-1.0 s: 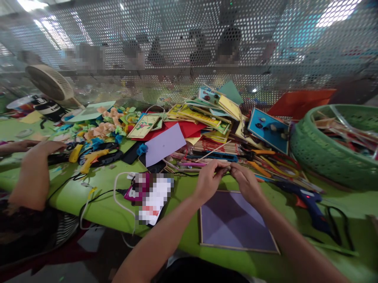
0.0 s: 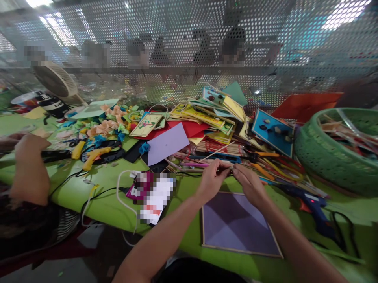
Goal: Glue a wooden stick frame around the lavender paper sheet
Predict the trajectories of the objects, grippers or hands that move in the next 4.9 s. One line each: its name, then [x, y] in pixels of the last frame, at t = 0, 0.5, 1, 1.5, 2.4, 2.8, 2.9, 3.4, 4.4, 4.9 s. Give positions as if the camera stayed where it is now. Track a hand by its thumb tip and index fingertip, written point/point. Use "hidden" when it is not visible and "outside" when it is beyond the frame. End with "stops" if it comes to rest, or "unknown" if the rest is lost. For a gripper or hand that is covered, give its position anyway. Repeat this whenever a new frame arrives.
small pale craft piece: [232, 167] [233, 168] [233, 168] [234, 168] [235, 168] [236, 169] [236, 169] [224, 163] [232, 168] [230, 167]
left hand: [234, 168]/[230, 169] [236, 170]/[232, 170] [235, 171]/[233, 170] [235, 170]/[233, 171] [237, 172]/[234, 171] [237, 172]/[234, 172] [237, 171]/[233, 171] [225, 162]/[222, 161] [234, 169]/[232, 166] [233, 167]/[229, 165]
right hand: [232, 169]/[235, 178] [233, 168]/[238, 178] [234, 167]/[242, 179] [235, 169]/[242, 178] [236, 167]/[244, 180] [237, 169]/[245, 180] [237, 169]/[245, 180] [232, 181]/[235, 192] [233, 169]/[236, 177] [231, 169]/[236, 176]

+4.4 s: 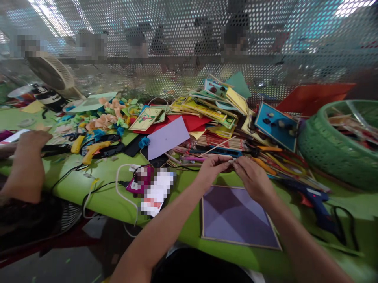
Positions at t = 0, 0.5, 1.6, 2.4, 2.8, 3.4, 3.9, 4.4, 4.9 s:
left hand: [235, 163]/[233, 160] [234, 161]/[230, 159] [233, 166]/[227, 166] [234, 165]/[228, 166] [234, 163]/[229, 165] [236, 162]/[233, 164] stops
right hand: [234, 163]/[237, 171] [232, 164]/[237, 170] [231, 171]/[229, 174] [232, 172]/[229, 174] [234, 169]/[229, 171] [232, 165]/[231, 164] stops

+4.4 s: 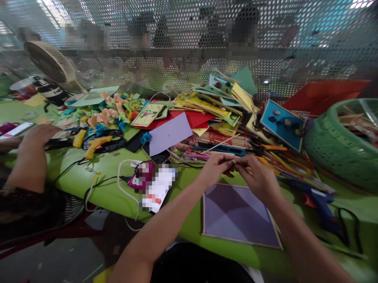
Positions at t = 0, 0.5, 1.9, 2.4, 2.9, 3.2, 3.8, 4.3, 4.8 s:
left hand: [241, 162]/[238, 163] [241, 162]/[237, 162] [239, 162]/[239, 162] [238, 162]/[239, 161] [238, 158]/[234, 161] [233, 160]/[231, 164] [235, 158]/[232, 163] [234, 156]/[231, 165] [231, 158]/[230, 165]

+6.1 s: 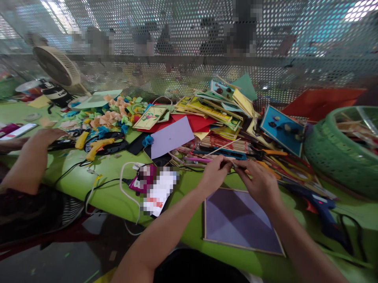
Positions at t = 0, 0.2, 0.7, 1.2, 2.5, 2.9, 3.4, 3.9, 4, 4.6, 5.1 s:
left hand: [232, 163]/[231, 167] [231, 164]/[231, 167] [230, 165]/[230, 167] [230, 159]/[229, 163] [234, 162]/[232, 166] [235, 163]/[233, 166] [229, 165]/[229, 167] [228, 161]/[228, 164] [226, 159]/[226, 162] [217, 149]/[213, 160] [219, 146]/[214, 150]
right hand: [237, 168]/[233, 164] [235, 169]/[232, 164] [236, 169]/[232, 164] [238, 166]/[236, 161] [236, 167]/[234, 163] [236, 168]/[233, 164] [236, 169]/[230, 163] [235, 167]/[234, 163] [236, 167]/[235, 162] [236, 166]/[235, 161] [228, 175]/[222, 172]

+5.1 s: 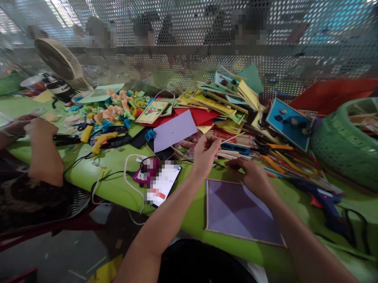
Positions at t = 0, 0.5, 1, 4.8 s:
small pale craft piece: [237, 156] [233, 156] [236, 157] [218, 148]
left hand: [222, 138]/[217, 143] [234, 148]/[231, 153] [242, 155]/[241, 159] [220, 147]/[221, 140]
right hand: [230, 168]/[225, 165] [238, 160]/[237, 156] [240, 160]/[237, 157] [222, 147]/[223, 145]

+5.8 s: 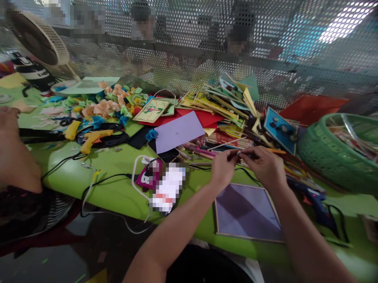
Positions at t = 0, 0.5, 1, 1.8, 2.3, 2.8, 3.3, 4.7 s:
left hand: [241, 156]/[244, 152] [234, 156]/[237, 151] [234, 156]/[238, 151] [234, 157]/[237, 153] [238, 156]/[239, 154] [235, 155]/[237, 153] [232, 153]/[234, 154] unknown
right hand: [241, 154]/[240, 154] [237, 155]/[237, 158] [238, 155]/[236, 155] [238, 156]/[235, 157] [241, 156]/[239, 159] [239, 156]/[236, 156] [245, 163]/[245, 170] [200, 150]/[198, 149]

